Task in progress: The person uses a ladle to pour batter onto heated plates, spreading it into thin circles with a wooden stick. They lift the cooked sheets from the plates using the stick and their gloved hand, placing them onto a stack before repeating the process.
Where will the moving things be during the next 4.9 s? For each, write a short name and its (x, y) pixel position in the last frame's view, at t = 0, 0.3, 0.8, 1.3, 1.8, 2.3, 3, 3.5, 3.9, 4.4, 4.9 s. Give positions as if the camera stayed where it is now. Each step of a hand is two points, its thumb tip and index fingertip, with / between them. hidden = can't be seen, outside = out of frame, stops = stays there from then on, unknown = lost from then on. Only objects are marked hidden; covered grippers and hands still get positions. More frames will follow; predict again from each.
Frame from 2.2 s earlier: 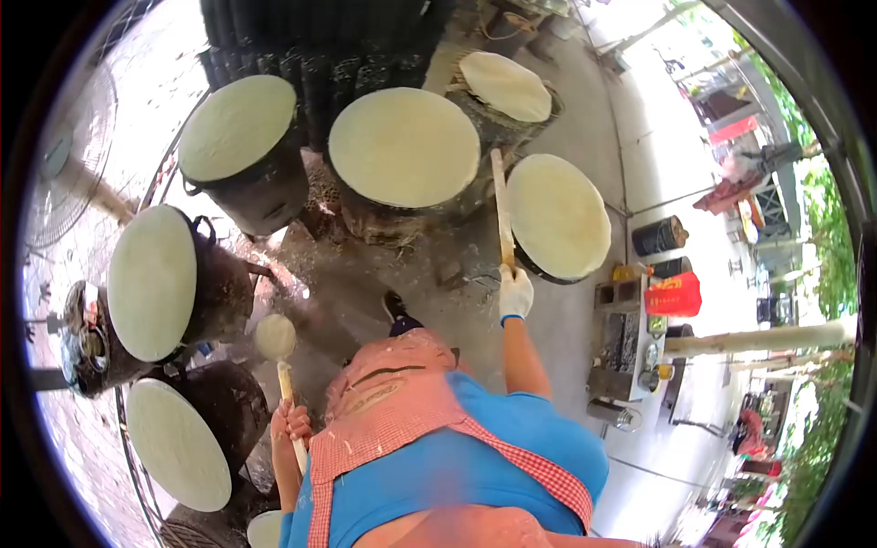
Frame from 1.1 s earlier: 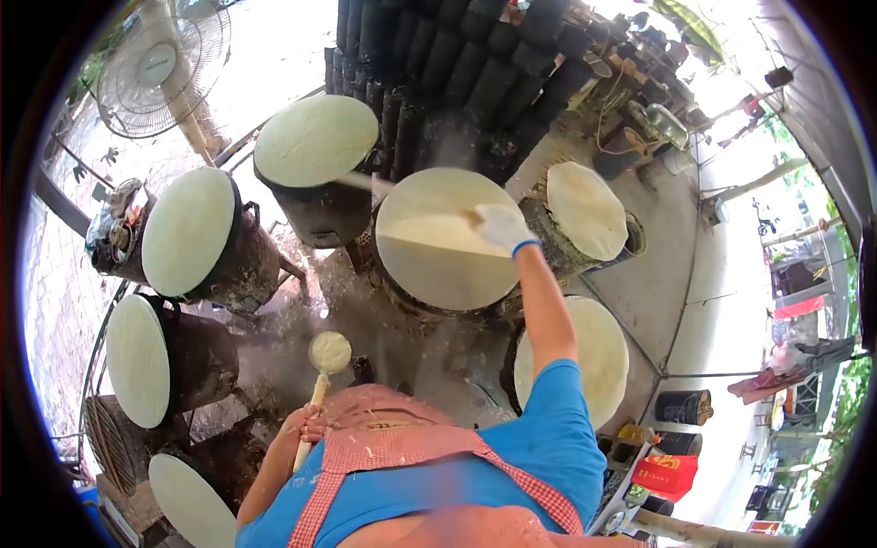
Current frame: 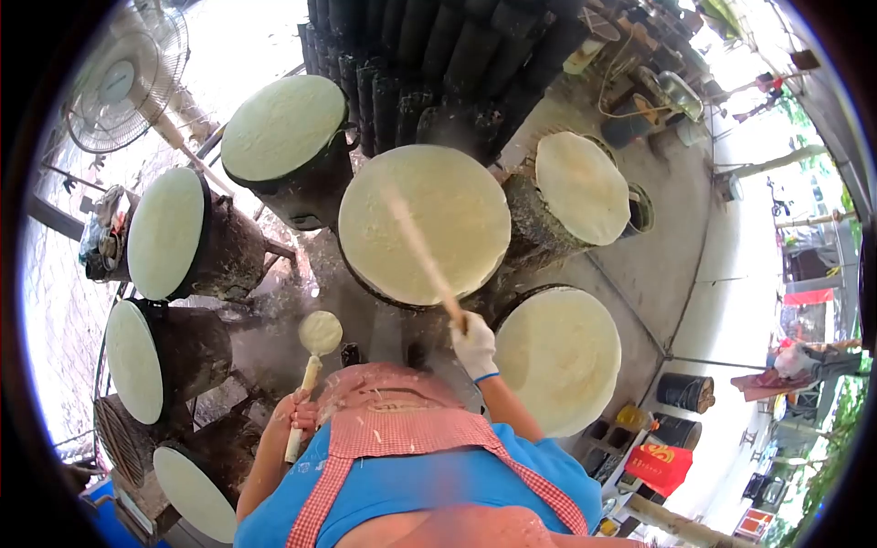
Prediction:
metal ladle with pale handle: (310, 375) (267, 365) (234, 371) (263, 361) (348, 431) (464, 430) (525, 387) (484, 424) (471, 435) (547, 410) (525, 426)
long flat wooden stick: (425, 258) (491, 249) (316, 145) (418, 308) (473, 402) (562, 456) (542, 425) (546, 429) (570, 440) (549, 440) (540, 444)
left hand: (300, 387)/(304, 389) (259, 376)/(266, 371) (229, 381)/(220, 398) (258, 370)/(257, 371) (336, 439)/(354, 437) (459, 431)/(453, 442) (526, 394)/(525, 392) (460, 432)/(469, 432) (470, 432)/(456, 446) (548, 419)/(546, 413) (523, 428)/(522, 430)
right hand: (455, 324)/(460, 314) (440, 310)/(443, 306) (306, 202)/(313, 197) (413, 370)/(423, 359) (487, 457)/(496, 442) (534, 493)/(541, 487) (527, 463)/(533, 455) (533, 464)/(541, 457) (543, 477)/(549, 473) (524, 477)/(529, 471) (516, 487)/(516, 477)

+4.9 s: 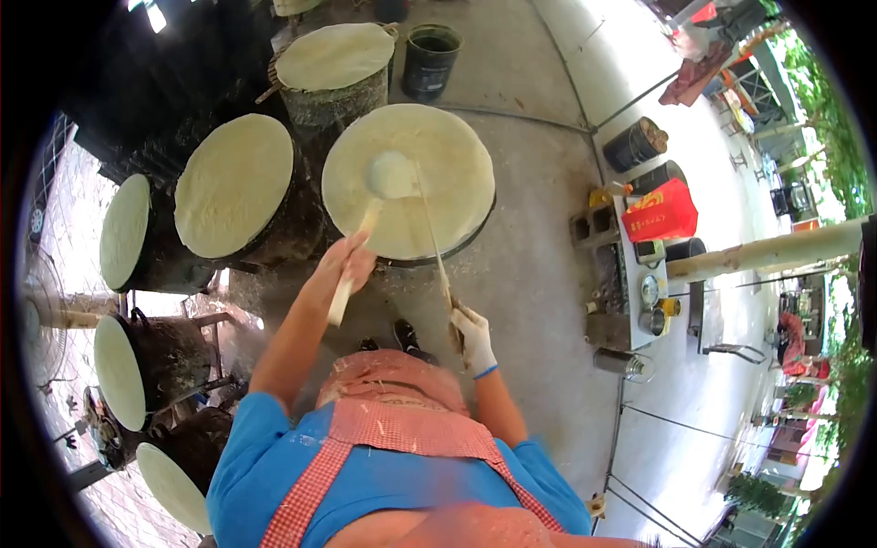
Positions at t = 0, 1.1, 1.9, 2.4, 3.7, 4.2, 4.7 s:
metal ladle with pale handle: (364, 230) (285, 345) (279, 477) (247, 538) outside (282, 530) outside
long flat wooden stick: (436, 247) (430, 250) (205, 400) (191, 470) (181, 492) (201, 497) (235, 505)
left hand: (364, 233)/(365, 235) (281, 354)/(276, 369) (283, 474)/(287, 475) (247, 534)/(257, 538) outside (284, 528)/(286, 531) outside
right hand: (455, 309)/(451, 300) (444, 318)/(442, 312) (237, 371)/(239, 362) (200, 443)/(199, 439) (178, 473)/(179, 467) (196, 479)/(197, 476) (230, 468)/(229, 469)

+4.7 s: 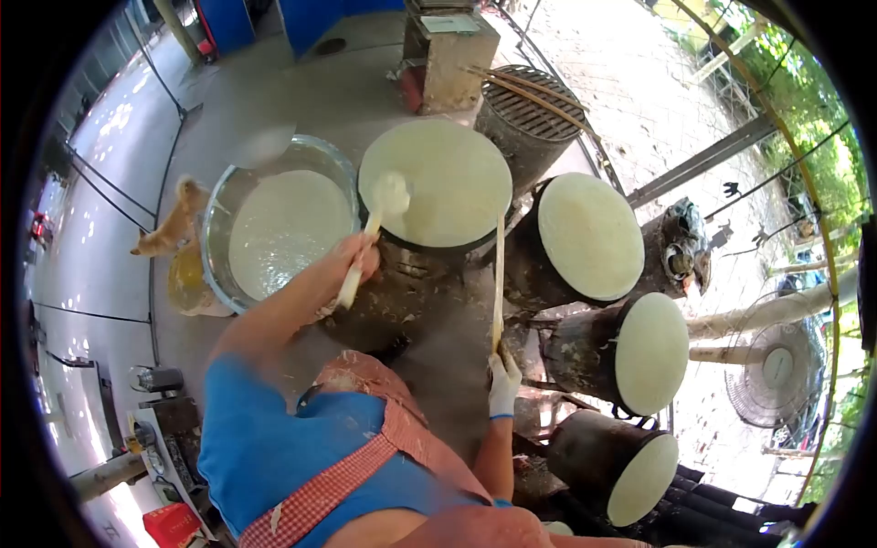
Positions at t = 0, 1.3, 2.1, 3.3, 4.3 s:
metal ladle with pale handle: (370, 236) (261, 205) (351, 395) (387, 487) (429, 511)
long flat wooden stick: (499, 285) (401, 228) (427, 522) outside outside
left hand: (369, 234)/(368, 253) (243, 218)/(264, 213) (342, 384)/(324, 371) (385, 477)/(381, 490) (423, 503)/(425, 514)
right hand: (494, 355)/(498, 344) (393, 266)/(407, 268) (371, 527)/(382, 532) outside outside

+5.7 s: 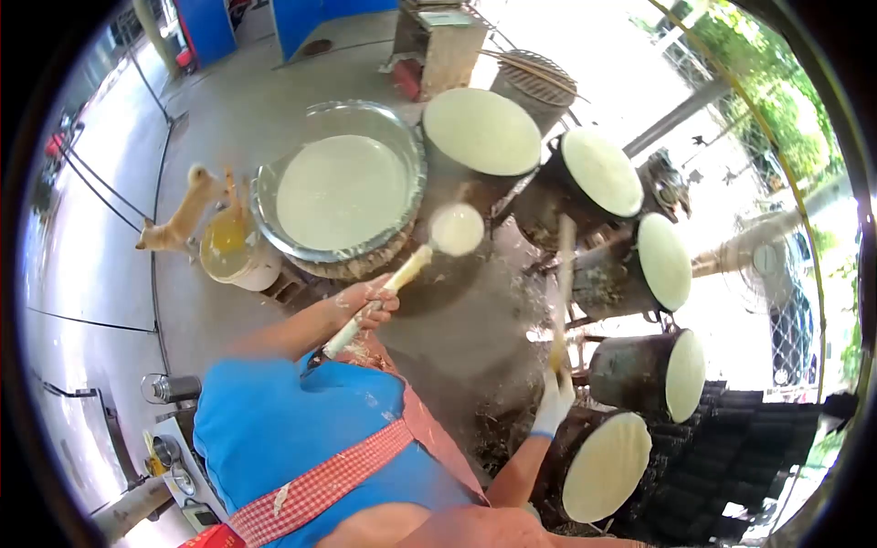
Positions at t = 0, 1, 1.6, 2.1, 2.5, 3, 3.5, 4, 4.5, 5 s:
metal ladle with pale handle: (401, 277) (255, 65) (340, 97) (465, 481) outside outside (509, 480) (506, 473) (502, 470) (474, 447)
long flat wooden stick: (563, 295) (369, 114) (414, 197) (398, 511) outside outside outside outside outside outside
left hand: (391, 286)/(406, 288) (257, 65)/(263, 62) (320, 111)/(325, 109) (466, 472)/(460, 487) outside outside (494, 466)/(516, 479) (494, 457)/(518, 473) (487, 465)/(497, 468) (462, 442)/(465, 452)
right hand: (551, 371)/(558, 364) (376, 175)/(401, 171) (392, 293)/(396, 297) (336, 531)/(337, 533) outside outside outside outside outside outside

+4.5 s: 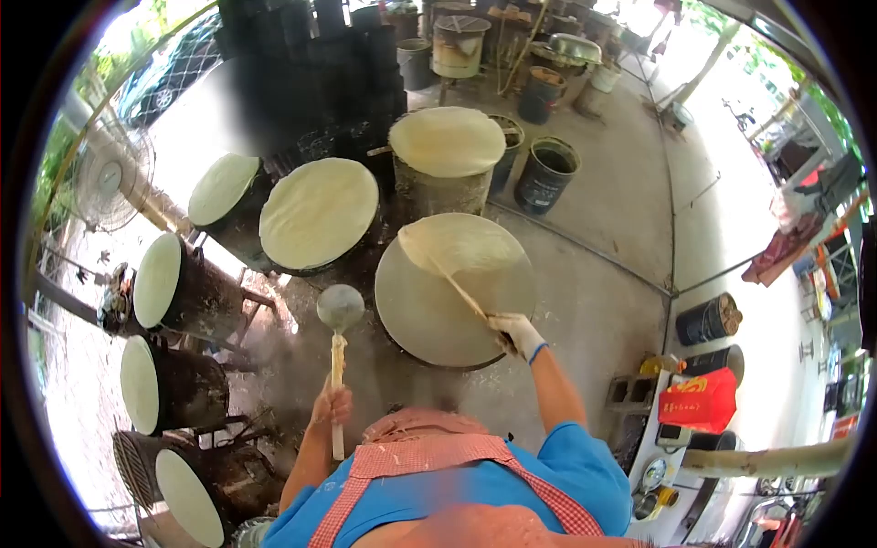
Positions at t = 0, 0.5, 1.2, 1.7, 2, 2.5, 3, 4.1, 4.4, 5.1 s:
metal ladle with pale handle: (337, 364) (336, 404) (332, 433) (317, 447) (297, 441) (238, 439) (272, 450) (336, 427) (322, 427) (317, 398)
long flat wooden stick: (463, 295) (460, 299) (433, 290) (445, 321) (515, 373) (451, 380) (413, 380) (522, 269) (485, 331) (479, 332)
left hand: (337, 387)/(341, 366) (337, 420)/(347, 405) (336, 446)/(333, 452) (320, 462)/(317, 469) (298, 447)/(301, 442) (239, 464)/(248, 439) (271, 467)/(285, 449) (332, 450)/(325, 460) (317, 441)/(308, 451) (313, 406)/(304, 418)
right hand: (493, 323)/(488, 320) (511, 316)/(506, 313) (496, 302)/(489, 300) (512, 323)/(510, 326) (537, 449)/(541, 437) (442, 433)/(452, 427) (431, 408)/(440, 408) (534, 320)/(532, 319) (503, 367)/(504, 363) (506, 366)/(512, 363)

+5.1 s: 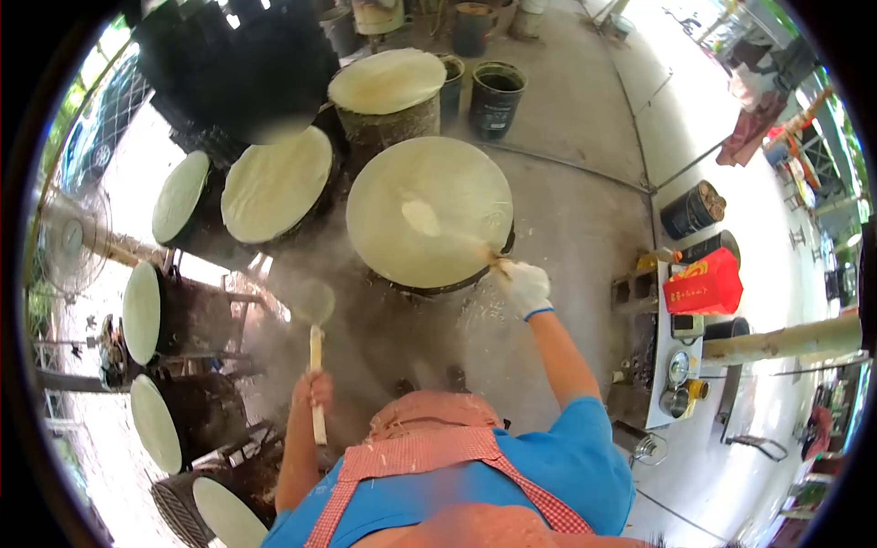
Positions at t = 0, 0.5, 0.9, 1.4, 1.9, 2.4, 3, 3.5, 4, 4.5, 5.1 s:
metal ladle with pale handle: (317, 356) (379, 270) (338, 334) (301, 361) (248, 383) (207, 372) (216, 354) (216, 344) (210, 351) (220, 349) (219, 405)
long flat wooden stick: (463, 240) (485, 289) (417, 301) (362, 237) (229, 256) (205, 226) (180, 191) (208, 250) (262, 216) (274, 215) (217, 244)
thin round pale sheet: (277, 184) (277, 184) (277, 184) (277, 184) (277, 184) (273, 183) (243, 165) (272, 185) stops
left hand: (315, 366)/(309, 382) (394, 277)/(384, 271) (340, 340)/(339, 341) (304, 374)/(306, 366) (250, 389)/(250, 395) (209, 380)/(205, 392) (218, 361)/(215, 371) (217, 351)/(214, 363) (212, 357)/(208, 363) (223, 355)/(222, 353) (228, 413)/(224, 408)
right hand: (500, 267)/(506, 264) (496, 325)/(501, 319) (450, 347)/(458, 338) (407, 289)/(416, 282) (273, 262)/(278, 248) (248, 215)/(252, 205) (216, 168)/(223, 161) (247, 235)/(251, 218) (273, 240)/(278, 219) (300, 243)/(311, 232) (254, 259)/(261, 253)

